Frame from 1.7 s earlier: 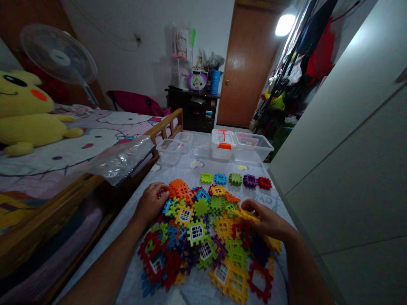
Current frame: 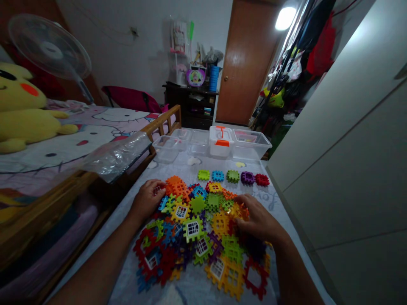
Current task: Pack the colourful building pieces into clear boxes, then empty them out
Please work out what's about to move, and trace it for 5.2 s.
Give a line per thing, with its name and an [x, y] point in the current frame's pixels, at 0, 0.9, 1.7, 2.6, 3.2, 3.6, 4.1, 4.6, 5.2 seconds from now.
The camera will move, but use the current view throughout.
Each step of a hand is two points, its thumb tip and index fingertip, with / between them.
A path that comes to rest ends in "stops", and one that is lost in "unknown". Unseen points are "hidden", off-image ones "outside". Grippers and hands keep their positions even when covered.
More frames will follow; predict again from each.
yellow square building piece: [240, 211] [210, 177] [189, 173] stops
red window building piece: [158, 189] [158, 189] [158, 189] [156, 195] [151, 199] stops
left hand: [165, 189]/[166, 187] [164, 190]/[166, 187] [164, 187]/[168, 184] [156, 185]/[163, 185] [149, 186]/[155, 182] [153, 202]/[156, 191] [152, 204]/[156, 191] [150, 198]/[152, 187] [152, 190]/[156, 186]
right hand: [238, 219]/[234, 205] [209, 185]/[204, 172] [191, 181]/[189, 173] [180, 180]/[176, 175] [201, 191]/[197, 184] [225, 209]/[221, 202] [225, 209]/[221, 206] stops

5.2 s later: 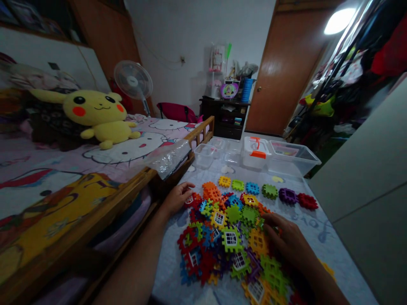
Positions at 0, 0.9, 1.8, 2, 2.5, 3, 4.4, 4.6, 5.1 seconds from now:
orange square building piece: [209, 188] [212, 189] [209, 183] [209, 185] [210, 186] [210, 186] [211, 178] stops
left hand: [194, 191]/[195, 189] [214, 196]/[214, 190] [207, 184]/[211, 183] [210, 185]/[210, 182] [205, 192]/[209, 185] [204, 192]/[208, 187] [206, 185]/[213, 169] [206, 188]/[208, 187] [205, 185]/[208, 186]

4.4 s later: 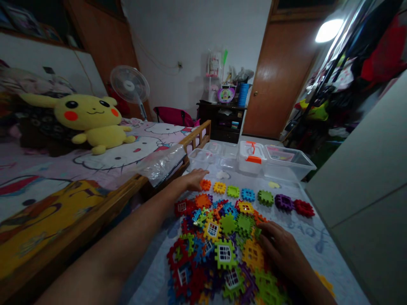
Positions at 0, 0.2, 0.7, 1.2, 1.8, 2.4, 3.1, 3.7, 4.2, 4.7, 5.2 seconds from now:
orange square building piece: [203, 201] [203, 201] [205, 198] [207, 205] [207, 205] [208, 205] [207, 206] [207, 206] [205, 185] stops
left hand: [200, 191]/[208, 175] [200, 196]/[202, 194] [199, 192]/[201, 193] [201, 196]/[204, 196] [196, 195]/[200, 192] [205, 208]/[207, 206] [202, 212]/[205, 206] [199, 212]/[206, 207] [202, 196]/[208, 184] [200, 191]/[208, 181] [201, 191]/[210, 172]

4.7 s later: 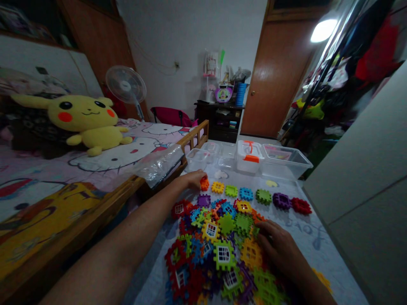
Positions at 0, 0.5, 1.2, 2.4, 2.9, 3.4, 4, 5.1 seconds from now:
green square building piece: hidden hidden [256, 232] [256, 232] [256, 232] [262, 236] [272, 225] [262, 231]
left hand: [198, 191]/[206, 181] [199, 191]/[208, 172] [189, 203]/[190, 200] [188, 204]/[188, 205] stops
right hand: [258, 234]/[254, 230] [259, 235]/[254, 230] [261, 235]/[254, 230] [261, 235]/[254, 230] [264, 234]/[257, 231] [269, 232]/[264, 227] [280, 220]/[273, 215] [259, 228]/[257, 215]

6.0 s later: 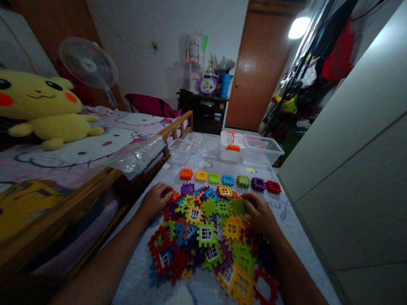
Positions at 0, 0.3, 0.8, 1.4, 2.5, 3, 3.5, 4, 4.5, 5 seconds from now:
green square building piece: [238, 207] [239, 206] [237, 206] [252, 202] [253, 181] [243, 179] stops
right hand: [245, 200]/[240, 200] [236, 206]/[239, 199] [236, 210]/[238, 197] [255, 209]/[251, 192] [253, 188]/[252, 173] [246, 185]/[242, 172] [260, 207]/[255, 197] [254, 217]/[250, 208] [260, 206]/[256, 201] [253, 230]/[249, 212]

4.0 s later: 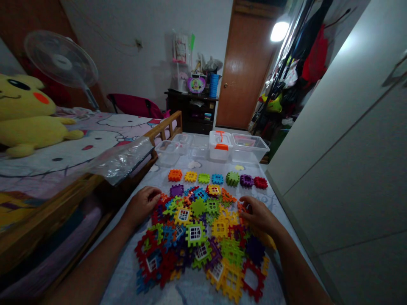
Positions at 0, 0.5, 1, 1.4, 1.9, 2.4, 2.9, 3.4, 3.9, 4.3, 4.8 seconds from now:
green piece with white window: [195, 233] [195, 233] [195, 233] [195, 233] [195, 233] [195, 232] [199, 233] [210, 206] [202, 207] stops
right hand: [242, 212]/[238, 204] [248, 201]/[244, 197] [240, 225]/[237, 208] [220, 297]/[208, 248] [224, 224]/[216, 213] [197, 256]/[189, 231] [199, 248]/[196, 234] [211, 216]/[202, 199] [212, 209]/[194, 199] [209, 213]/[199, 204] [204, 218]/[197, 202]

